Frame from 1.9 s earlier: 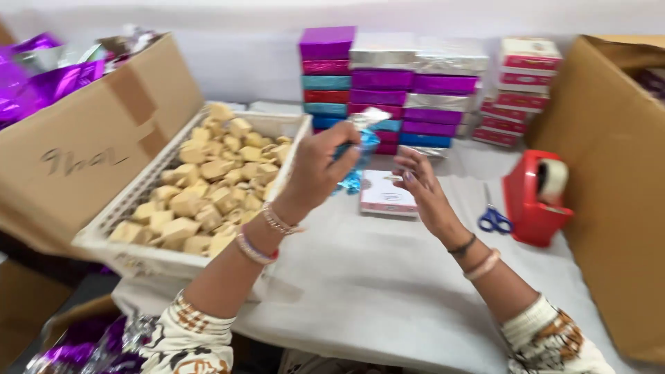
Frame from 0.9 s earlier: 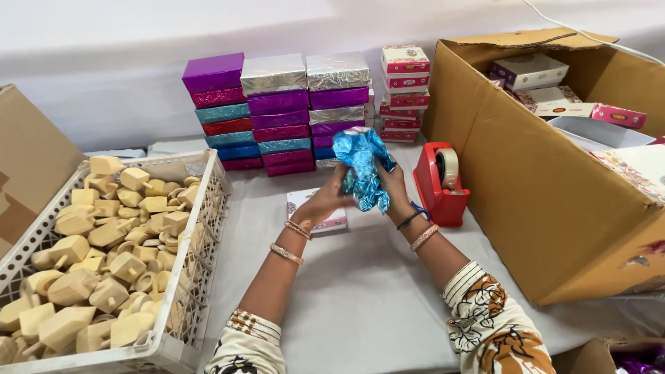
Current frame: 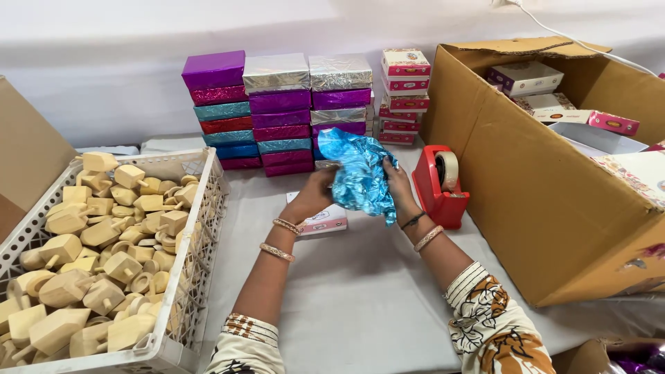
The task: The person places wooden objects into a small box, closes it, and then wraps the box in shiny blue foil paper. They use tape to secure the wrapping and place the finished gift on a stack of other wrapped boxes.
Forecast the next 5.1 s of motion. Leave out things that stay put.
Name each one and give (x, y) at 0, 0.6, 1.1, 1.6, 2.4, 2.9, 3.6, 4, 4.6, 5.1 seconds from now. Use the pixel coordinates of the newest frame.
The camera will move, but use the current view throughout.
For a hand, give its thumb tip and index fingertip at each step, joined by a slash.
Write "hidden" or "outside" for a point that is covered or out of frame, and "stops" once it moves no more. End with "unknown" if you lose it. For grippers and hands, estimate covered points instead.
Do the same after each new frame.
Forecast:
blue and silver foil sheet: (359, 175) (357, 184) (346, 171) (346, 170) (351, 162) (343, 181) (359, 158) (335, 184) (348, 212) (338, 216)
left hand: (347, 196)/(354, 170) (342, 168)/(343, 167) (324, 159)/(318, 154) (324, 156)/(318, 147) (320, 163)/(305, 139) (296, 186)/(301, 168) (344, 191)/(339, 165) (316, 163)/(313, 160) (331, 176)/(323, 174) (342, 185)/(335, 176)
right hand: (387, 157)/(377, 158) (364, 174)/(358, 171) (366, 171)/(355, 162) (354, 177)/(349, 168) (372, 166)/(367, 161) (380, 168)/(379, 155) (399, 157)/(401, 151) (386, 156)/(398, 135) (363, 183)/(355, 179) (351, 191)/(350, 184)

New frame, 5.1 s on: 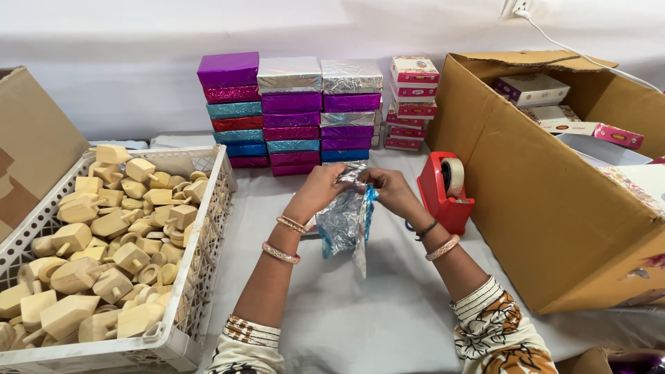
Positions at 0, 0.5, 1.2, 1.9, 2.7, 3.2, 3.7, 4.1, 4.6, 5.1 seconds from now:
blue and silver foil sheet: (346, 216) (347, 227) (351, 227) (347, 211) (327, 215) (317, 219) (310, 216) (304, 225) (306, 235) (311, 230)
left hand: (351, 185)/(345, 177) (340, 194)/(335, 185) (333, 198)/(327, 195) (294, 170)/(298, 170) (303, 235)/(302, 210) (283, 273)/(287, 269) (277, 272)/(293, 258) (269, 282)/(279, 273) (257, 293)/(262, 281) (340, 249)/(328, 214)
right hand: (360, 192)/(359, 185) (367, 196)/(372, 194) (369, 199)/(374, 199) (386, 189)/(388, 180) (372, 207)/(360, 196) (374, 204)/(365, 189) (344, 246)/(341, 239) (375, 246)/(371, 241) (368, 206)/(366, 201) (362, 196)/(362, 183)

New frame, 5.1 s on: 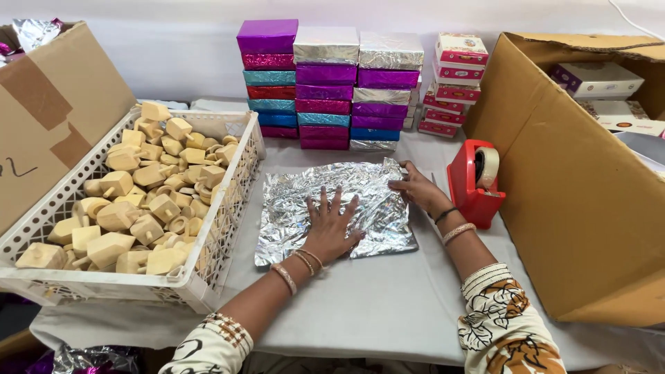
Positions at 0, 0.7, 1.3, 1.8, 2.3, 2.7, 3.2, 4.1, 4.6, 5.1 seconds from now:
blue and silver foil sheet: (335, 211) (339, 205) (329, 204) (328, 204) (323, 206) (320, 199) (333, 201) (334, 197) stops
small white and pink box: hidden hidden hidden hidden hidden hidden hidden (397, 134) (402, 117) (352, 159)
left hand: (362, 233)/(353, 196) (296, 211)/(267, 193) (343, 200)/(335, 175) (341, 200)/(337, 175) (343, 205)/(338, 176) (345, 209)/(344, 178) (349, 211)/(338, 169) (349, 208)/(332, 180) (358, 204)/(357, 182) (350, 186)/(339, 171)
right hand: (390, 183)/(392, 169) (396, 182)/(398, 180) (383, 166)/(379, 163) (380, 166)/(379, 160) (345, 161)/(345, 160) (348, 158)/(344, 161) (381, 170)/(366, 162) (420, 123)/(422, 120) (430, 104)/(428, 99) (357, 154)/(358, 145)

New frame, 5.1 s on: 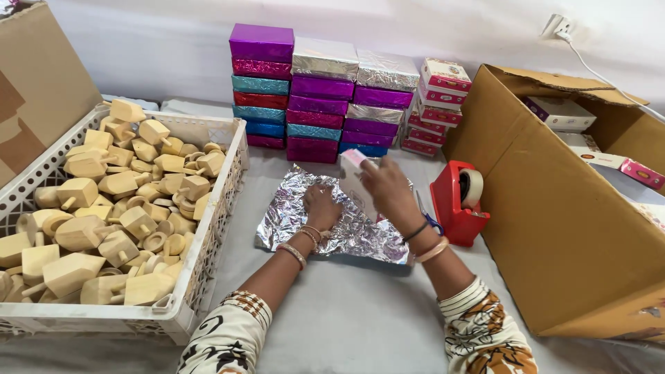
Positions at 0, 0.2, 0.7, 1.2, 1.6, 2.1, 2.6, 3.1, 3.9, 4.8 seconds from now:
blue and silver foil sheet: (335, 218) (340, 218) (340, 218) (340, 216) (338, 212) (337, 207) (340, 207) (329, 206) stops
small white and pink box: (359, 182) (338, 188) (341, 210) (346, 215) (343, 213) (341, 210) (345, 207) (347, 206) (332, 211) (327, 213)
left hand: (344, 205)/(331, 189) (329, 180)/(332, 184) (328, 191)/(326, 185) (337, 194)/(335, 189) (334, 193)/(326, 182) (327, 194)/(323, 178) (344, 236)/(347, 192) (343, 235)/(346, 194) (339, 202)/(338, 190) (337, 219)/(336, 208)
right hand: (365, 177)/(365, 168) (340, 202)/(343, 187) (384, 196)/(394, 182) (378, 196)/(378, 188) (370, 175)/(372, 174) (383, 170)/(393, 166) (395, 199)/(401, 183) (367, 172)/(369, 159) (339, 179)/(339, 173) (343, 177)/(337, 176)

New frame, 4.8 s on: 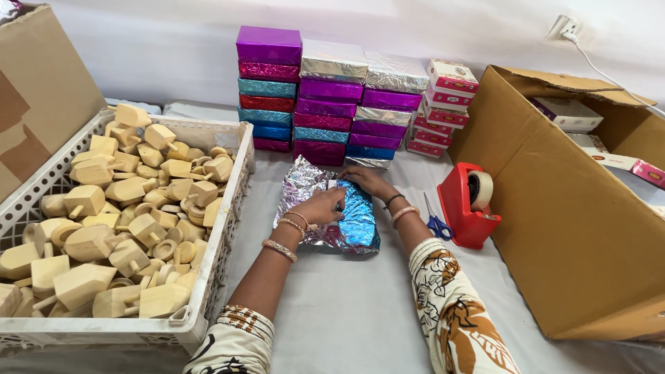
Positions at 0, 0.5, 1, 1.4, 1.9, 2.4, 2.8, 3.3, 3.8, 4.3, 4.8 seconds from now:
small white and pink box: (331, 213) (333, 206) (336, 207) (336, 206) (340, 208) (342, 208) (341, 202) stops
left hand: (342, 219)/(340, 208) (343, 216)/(342, 204) (344, 216)/(343, 203) (345, 217)/(343, 205) (347, 218)/(346, 205) (341, 199)/(347, 189) (349, 201)/(350, 190) (352, 219)/(347, 184) (347, 227)/(348, 185) stops
right hand: (346, 176)/(340, 176) (360, 238)/(369, 221) (377, 245)/(372, 228) (368, 225)/(368, 221) (352, 229)/(348, 192) (355, 231)/(347, 192) (353, 229)/(351, 213) (349, 252)/(345, 228) (346, 252)/(342, 237) (479, 196)/(479, 195) (499, 198)/(503, 205)

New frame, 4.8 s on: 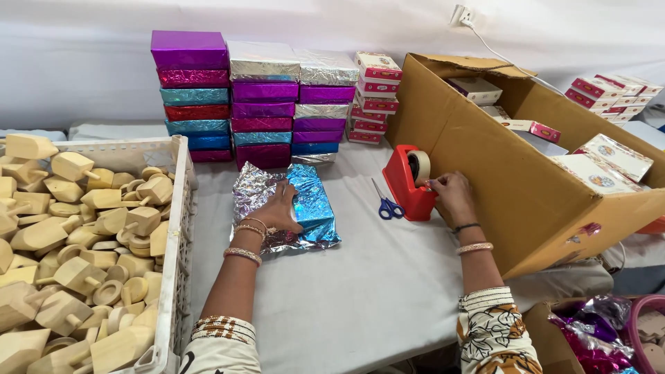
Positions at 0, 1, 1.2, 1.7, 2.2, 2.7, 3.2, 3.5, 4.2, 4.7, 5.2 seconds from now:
small white and pink box: (294, 210) (291, 212) (290, 212) (288, 213) (289, 215) (289, 217) (289, 216) (288, 216) (286, 215) stops
right hand: (432, 180)/(437, 185) (435, 192)/(439, 194) (433, 195)/(433, 197) (419, 210)/(419, 209) (315, 210)/(318, 208) (289, 206)/(294, 205) (291, 205)/(299, 192) (294, 198)/(299, 192) (295, 211)/(283, 182) (293, 191)/(288, 175) (289, 213)/(277, 182)

